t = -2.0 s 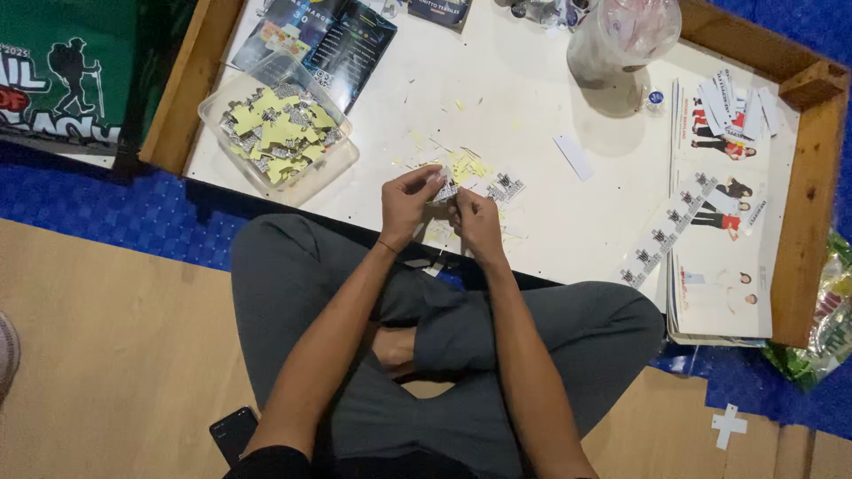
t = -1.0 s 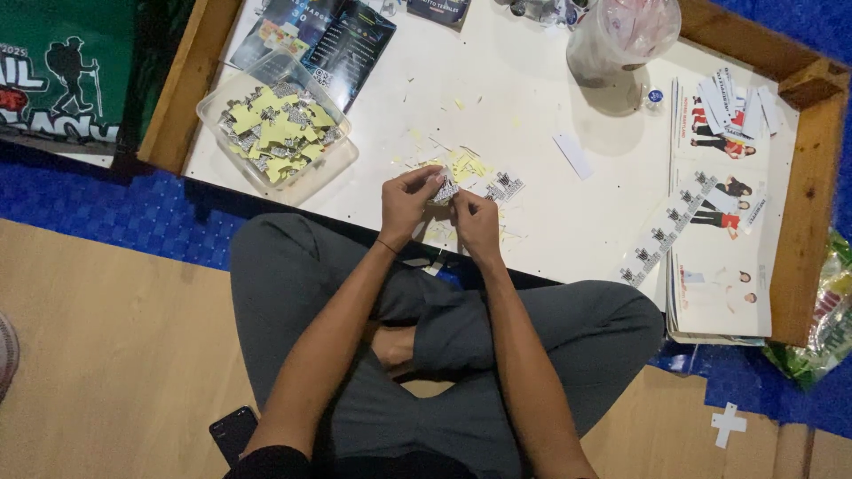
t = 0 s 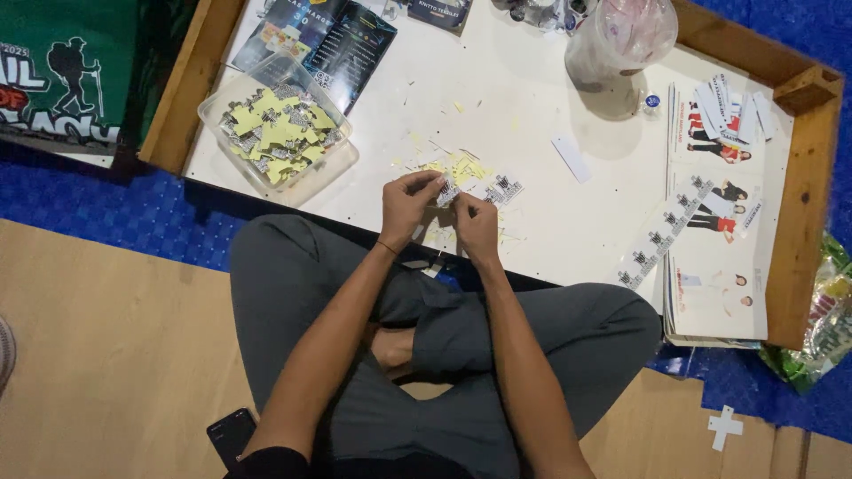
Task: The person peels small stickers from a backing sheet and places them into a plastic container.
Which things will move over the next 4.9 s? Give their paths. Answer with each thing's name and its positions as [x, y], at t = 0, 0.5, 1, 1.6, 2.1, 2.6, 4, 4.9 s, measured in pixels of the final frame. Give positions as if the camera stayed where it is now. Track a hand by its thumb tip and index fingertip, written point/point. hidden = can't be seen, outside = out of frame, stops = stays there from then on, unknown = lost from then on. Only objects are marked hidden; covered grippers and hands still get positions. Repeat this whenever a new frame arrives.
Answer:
small printed sticker piece: [446, 193] [450, 193] [450, 194] [448, 199] [446, 196] [447, 195] [450, 191] [442, 176]
small black thread snips: [455, 204] [458, 203] [461, 200] [461, 199] [461, 198] [460, 198] [468, 199] [470, 193]
left hand: [447, 178]/[441, 170] [449, 180]/[443, 173] [451, 188]/[447, 177] [451, 187]/[450, 178] [450, 184]/[449, 177] [451, 185]/[448, 178] [452, 189]/[453, 176] [442, 183]/[439, 198]
right hand: [458, 190]/[454, 220] [459, 193]/[455, 218] [464, 192]/[458, 217] [462, 189]/[449, 204] [460, 190]/[449, 208] [461, 189]/[450, 211] [449, 191]/[450, 191] [477, 179]/[454, 189]

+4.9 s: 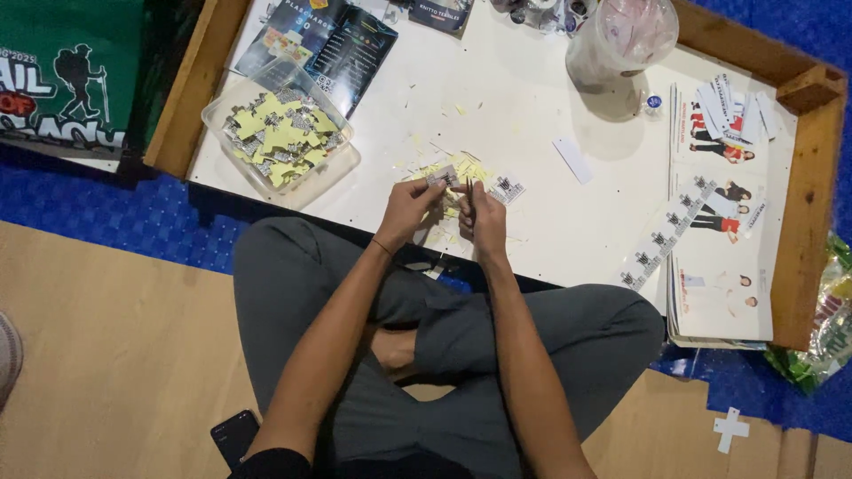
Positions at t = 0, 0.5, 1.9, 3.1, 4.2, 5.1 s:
small printed sticker piece: [442, 177] [441, 176] [448, 183] [444, 173] [453, 180] [459, 180]
small black thread snips: [470, 193] [458, 193] [468, 193] [454, 198] [480, 194] [484, 195]
right hand: [476, 179]/[454, 190] [459, 188]/[446, 199] [455, 191]/[454, 191] [453, 189]/[443, 202] [463, 186]/[464, 188] [468, 186]/[469, 191]

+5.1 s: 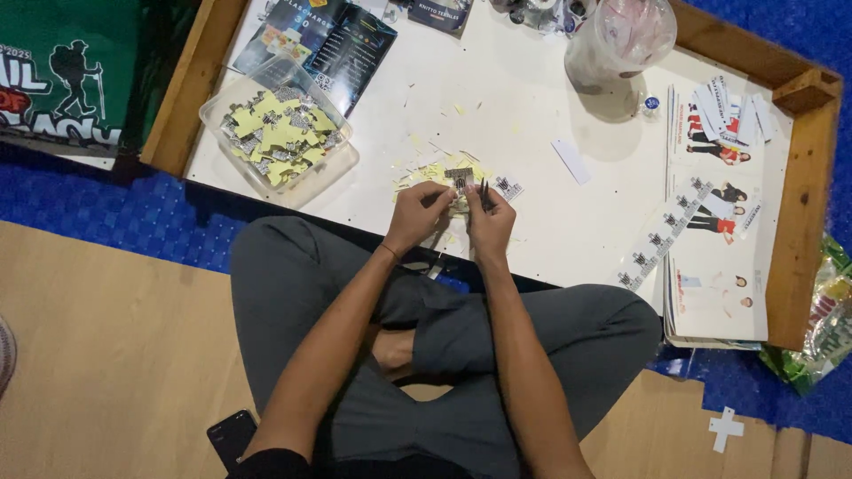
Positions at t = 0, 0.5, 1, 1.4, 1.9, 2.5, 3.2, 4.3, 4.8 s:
small printed sticker piece: [459, 181] [463, 179] [463, 182] [473, 178] [461, 180] [455, 179] [445, 170] stops
small black thread snips: [485, 196] [487, 197] [479, 199] [486, 197] [478, 199] [476, 197] [458, 194] stops
right hand: [468, 187]/[469, 192] [473, 185]/[473, 193] [460, 191]/[461, 198] [470, 188]/[473, 197] [461, 187]/[465, 198] [456, 189]/[461, 206] [463, 187]/[453, 214] [455, 189]/[452, 225] [453, 190]/[444, 204]

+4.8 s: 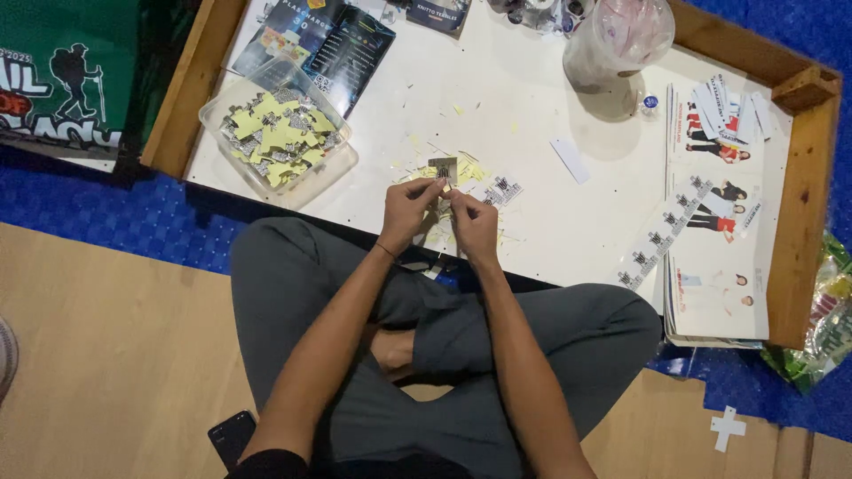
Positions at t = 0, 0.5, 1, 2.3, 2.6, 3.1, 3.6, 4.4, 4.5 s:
small printed sticker piece: [443, 170] [457, 183] [453, 172] [458, 177] [457, 176] [468, 176] [458, 184] [444, 178] [444, 178]
small black thread snips: [453, 197] [474, 202] [463, 194] [452, 197] [473, 201] [481, 199] [471, 204] [458, 196] [457, 196]
right hand: [452, 190]/[442, 204] [454, 190]/[456, 193] [473, 177]/[453, 202] [452, 187]/[442, 203] [456, 186]/[457, 187] [466, 189]/[465, 193] [455, 194]/[457, 195] [460, 186]/[449, 204] [460, 188]/[450, 207]

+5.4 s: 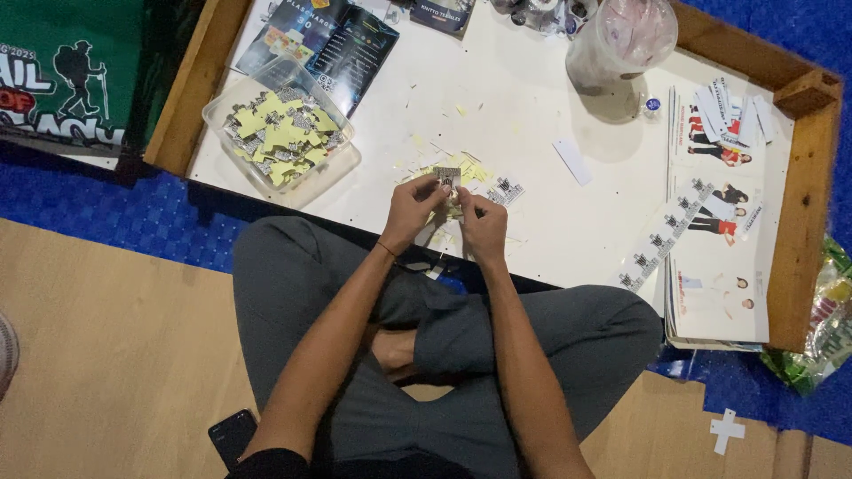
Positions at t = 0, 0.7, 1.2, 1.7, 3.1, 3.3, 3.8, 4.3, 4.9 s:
small black thread snips: [458, 196] [460, 197] [459, 198] [458, 197] [480, 194] [482, 192] [462, 195] stops
right hand: [462, 186]/[455, 206] [462, 189]/[462, 222] [462, 191]/[464, 223] [461, 191]/[461, 224] [469, 192]/[468, 195] [465, 189]/[464, 194] [466, 185]/[448, 194] [459, 190]/[448, 200] [459, 187]/[449, 201]

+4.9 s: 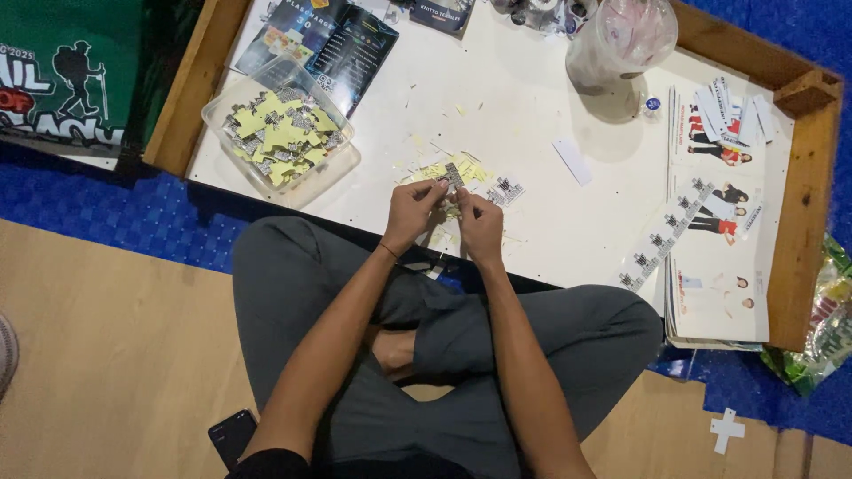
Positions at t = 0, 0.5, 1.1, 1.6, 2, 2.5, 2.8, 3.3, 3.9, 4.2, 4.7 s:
small printed sticker piece: [451, 177] [446, 177] [452, 184] [450, 186] [488, 174] [446, 196] [457, 199] stops
small black thread snips: [458, 197] [467, 196] [477, 196] [476, 200] [506, 194] [475, 200] [480, 197] [468, 201] [462, 190] stops
left hand: [445, 184]/[446, 184] [444, 182]/[443, 180] [454, 195]/[452, 180] [453, 196]/[447, 180] [463, 206]/[463, 192] [435, 178]/[450, 159] [459, 192]/[458, 184] [452, 185]/[449, 177] [456, 190]/[454, 185] stops
right hand: [459, 187]/[449, 200] [466, 187]/[454, 200] [462, 191]/[461, 195] [459, 188]/[458, 208] [492, 182]/[487, 206] [460, 193]/[459, 200] [460, 190]/[461, 193] [470, 183]/[450, 196] [468, 185]/[451, 191] [468, 187]/[451, 181] [468, 188]/[456, 184]

